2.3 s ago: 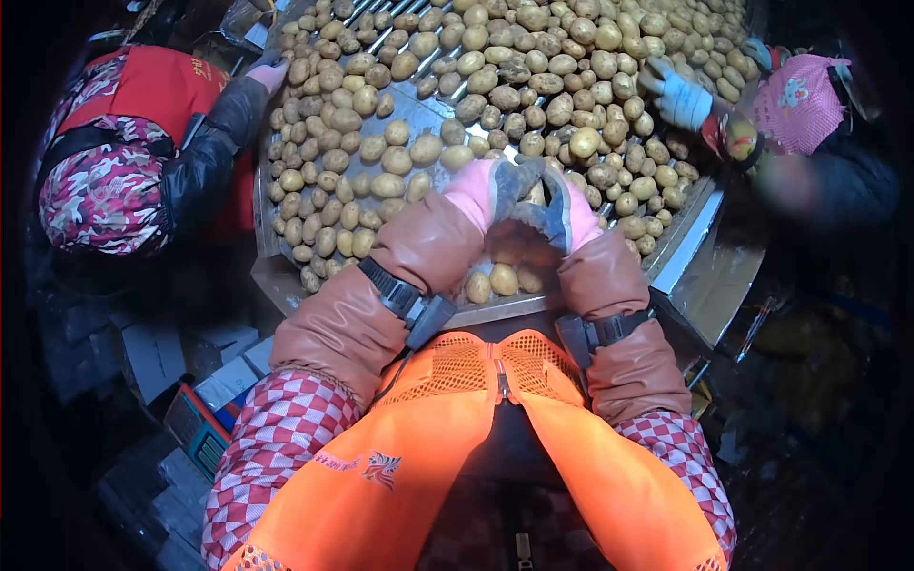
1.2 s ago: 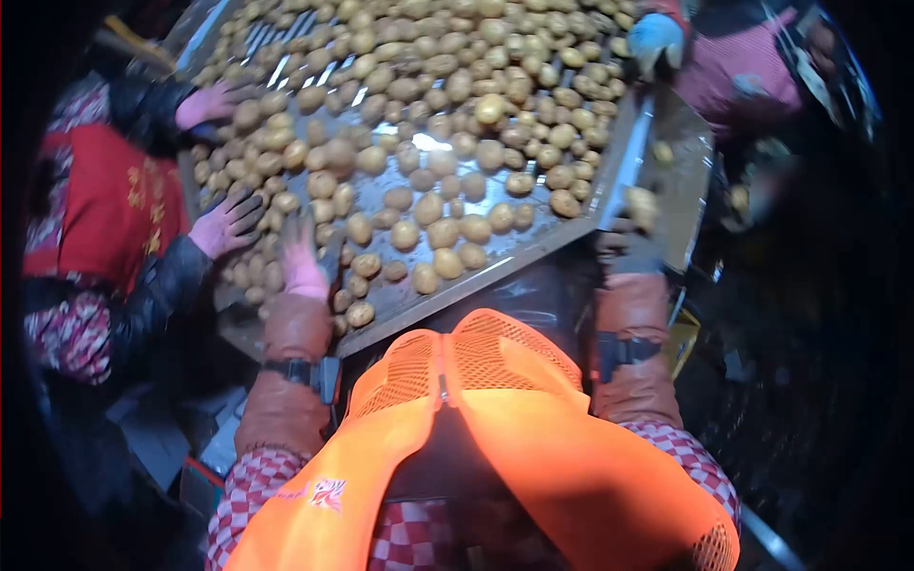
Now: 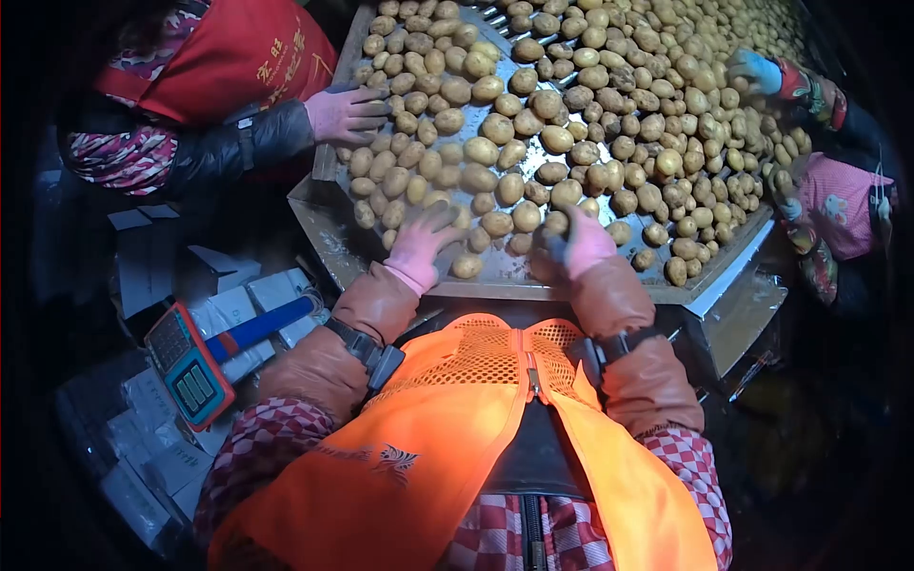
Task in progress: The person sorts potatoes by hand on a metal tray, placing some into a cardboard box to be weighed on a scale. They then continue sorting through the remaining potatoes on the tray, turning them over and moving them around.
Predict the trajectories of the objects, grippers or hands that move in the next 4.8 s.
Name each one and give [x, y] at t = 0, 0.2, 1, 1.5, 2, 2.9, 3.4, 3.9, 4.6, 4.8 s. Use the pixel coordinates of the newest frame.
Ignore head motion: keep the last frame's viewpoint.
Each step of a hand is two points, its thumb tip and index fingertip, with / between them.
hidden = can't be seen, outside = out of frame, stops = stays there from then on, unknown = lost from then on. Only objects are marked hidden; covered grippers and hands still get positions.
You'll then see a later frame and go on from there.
small tan potato: [557, 224] [675, 257] hidden hidden hidden hidden hidden hidden hidden hidden
handful of large yellow potatoes: hidden hidden hidden [576, 197] [574, 202] [615, 208] [710, 281] hidden hidden hidden
oblong yellow potato: hidden hidden hidden hidden hidden hidden hidden hidden [658, 229] [731, 293]
left hand: [443, 247]/[463, 230] [443, 210]/[453, 188] [459, 92]/[470, 73] [507, 92]/[504, 77] [497, 78]/[495, 63] [567, 75]/[560, 61] [512, 152]/[519, 129] [453, 210]/[446, 181] [540, 201]/[550, 170] [500, 169]/[501, 140]
right hand: [559, 231]/[559, 214] [690, 261]/[674, 242] [536, 221]/[546, 184] [594, 176]/[569, 166] [583, 189]/[570, 161] [656, 185]/[608, 167] [740, 288]/[729, 253] [690, 206]/[704, 192] [683, 226]/[670, 206] [736, 286]/[733, 274]

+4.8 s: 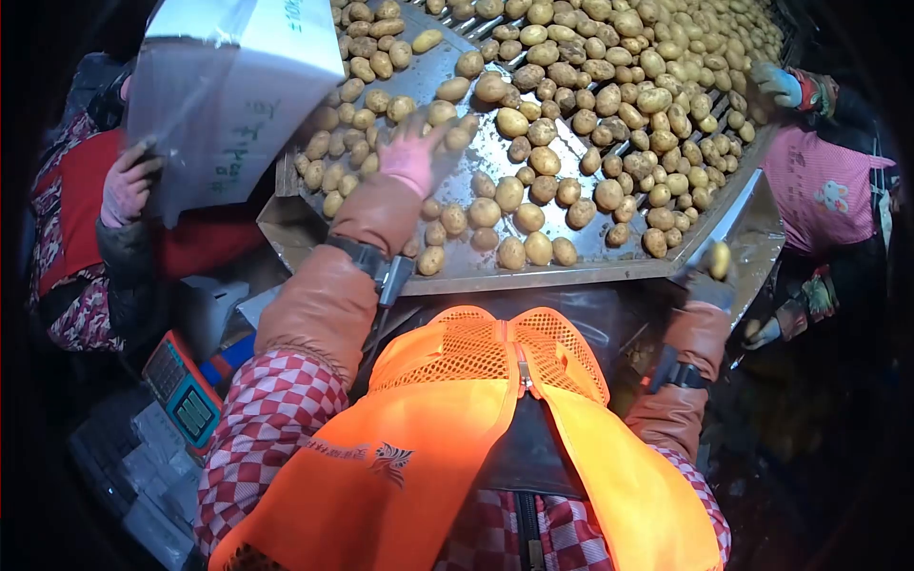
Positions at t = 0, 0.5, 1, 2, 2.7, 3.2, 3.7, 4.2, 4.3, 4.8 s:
left hand: [452, 157]/[450, 128] [504, 215]/[520, 202] [501, 188]/[511, 158] [418, 141]/[391, 104] [412, 227]/[415, 200] [458, 138]/[460, 118] [495, 180]/[507, 149] [477, 212]/[485, 189] [453, 211]/[457, 190] [439, 109]/[431, 101]
right hand: [723, 252]/[717, 240] [591, 206]/[592, 188] [574, 193]/[575, 177] [548, 150]/[527, 155] [572, 162]/[570, 118] [519, 213]/[510, 193] [673, 239]/[660, 218] [553, 241]/[550, 209] [515, 242]/[495, 211] [563, 227]/[562, 204]

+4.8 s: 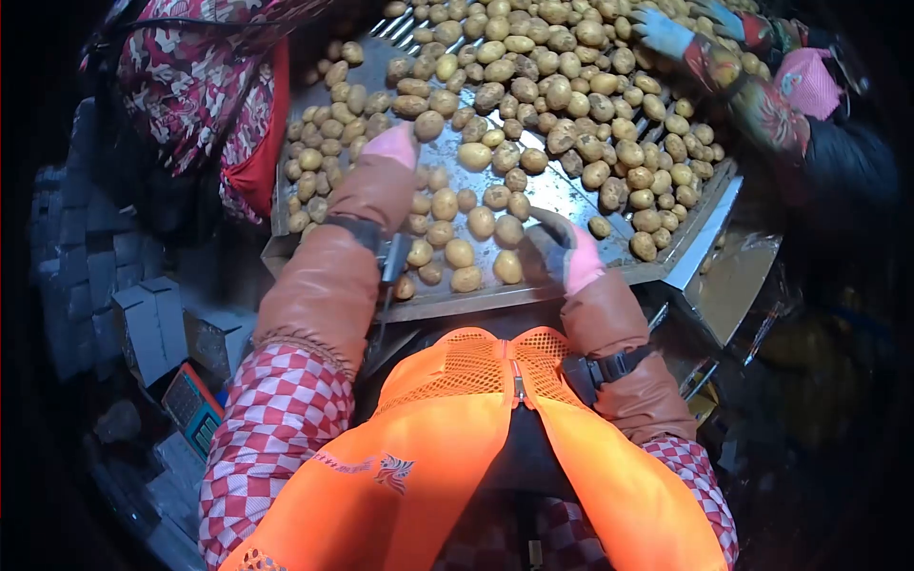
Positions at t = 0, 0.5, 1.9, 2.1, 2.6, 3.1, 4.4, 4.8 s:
left hand: [409, 138]/[403, 132] [523, 135]/[520, 127] [400, 241]/[401, 210] [356, 251]/[355, 226] [379, 240]/[366, 215] [420, 246]/[417, 221] [377, 186]/[384, 164] [404, 163]/[393, 149]
right hand: [534, 236]/[532, 213] [594, 237]/[598, 218] [613, 246]/[619, 225] [561, 179]/[559, 156] [479, 195]/[473, 175] [553, 229]/[559, 218] [496, 220]/[470, 191] [471, 208]/[473, 185]

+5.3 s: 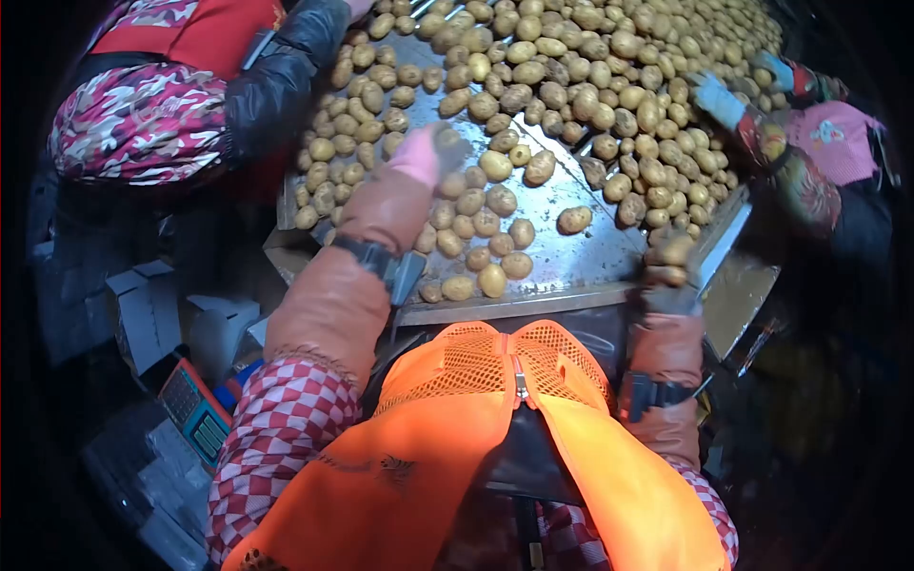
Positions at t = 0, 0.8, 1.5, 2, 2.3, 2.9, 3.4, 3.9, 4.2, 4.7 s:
round pale potato: hidden [498, 240] [737, 299] hidden hidden hidden hidden hidden hidden hidden
oval blemished potato: [574, 220] [574, 220] [574, 220] [546, 236] [547, 238] [548, 244] [663, 270] hidden hidden hidden
left hand: [459, 146]/[447, 127] [494, 242]/[500, 225] [436, 150]/[418, 114] [430, 261]/[444, 236] [386, 221]/[393, 189] [489, 124]/[493, 110] [477, 203]/[476, 161] [446, 251]/[455, 226] [368, 235]/[366, 216] [401, 223]/[410, 191]
right hand: [680, 237]/[664, 217] [476, 258]/[476, 224] [739, 294]/[732, 284] [581, 203]/[584, 172] [488, 246]/[484, 221] [570, 207]/[551, 195] [691, 240]/[683, 225] [488, 154]/[487, 127] [465, 175]/[460, 143] [537, 175]/[505, 174]

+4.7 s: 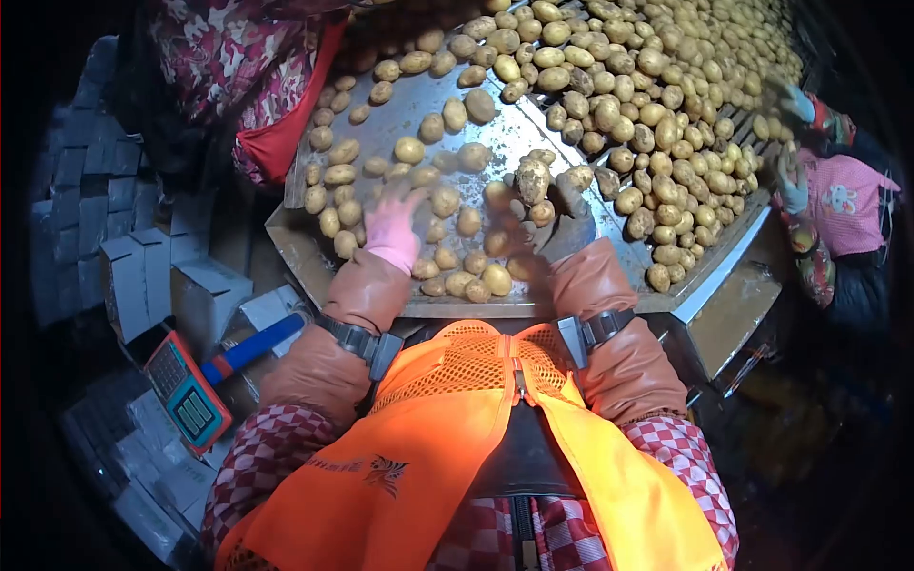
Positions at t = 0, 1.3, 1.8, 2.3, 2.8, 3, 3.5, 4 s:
handful of mottled potatoes: [536, 190] [536, 214] [507, 230] [531, 219] [552, 230] [545, 230] [548, 249] hidden
left hand: [414, 212]/[426, 181] [449, 160]/[447, 144] [507, 208]/[512, 217] [483, 148]/[477, 135] [457, 211]/[450, 174] [465, 237]/[462, 201] [430, 233]/[431, 208] [426, 234]/[430, 211]
right hand: [557, 180]/[526, 175] [554, 214]/[537, 179] [490, 242]/[494, 214] [513, 227]/[525, 200] [568, 214]/[551, 198] [583, 206]/[547, 197] [565, 233]/[544, 209] [669, 365]/[676, 353]

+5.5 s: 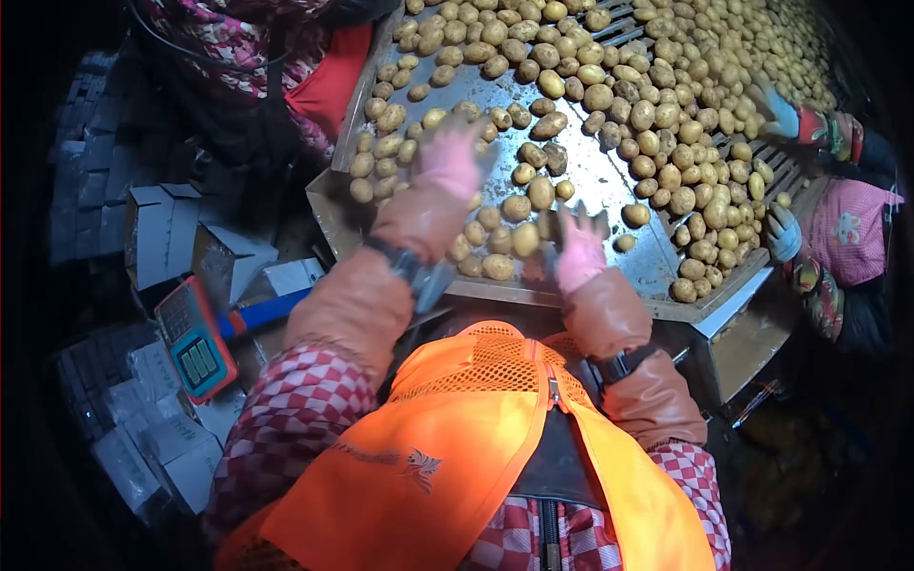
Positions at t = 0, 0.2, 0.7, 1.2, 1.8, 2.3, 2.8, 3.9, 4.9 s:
left hand: [491, 152]/[484, 126] [497, 179]/[500, 153] [415, 141]/[422, 115] [405, 143]/[399, 130] [538, 184]/[546, 150] [516, 247]/[529, 217] [553, 182]/[560, 166] [540, 121]/[540, 101] [506, 228]/[515, 205]
right hand: [548, 251]/[565, 208] [558, 238]/[557, 212] [630, 250]/[628, 235] [546, 223]/[548, 197] [629, 224]/[627, 203] [702, 274]/[703, 258] [558, 246]/[573, 214] [687, 317]/[678, 299] [671, 259]/[672, 244]

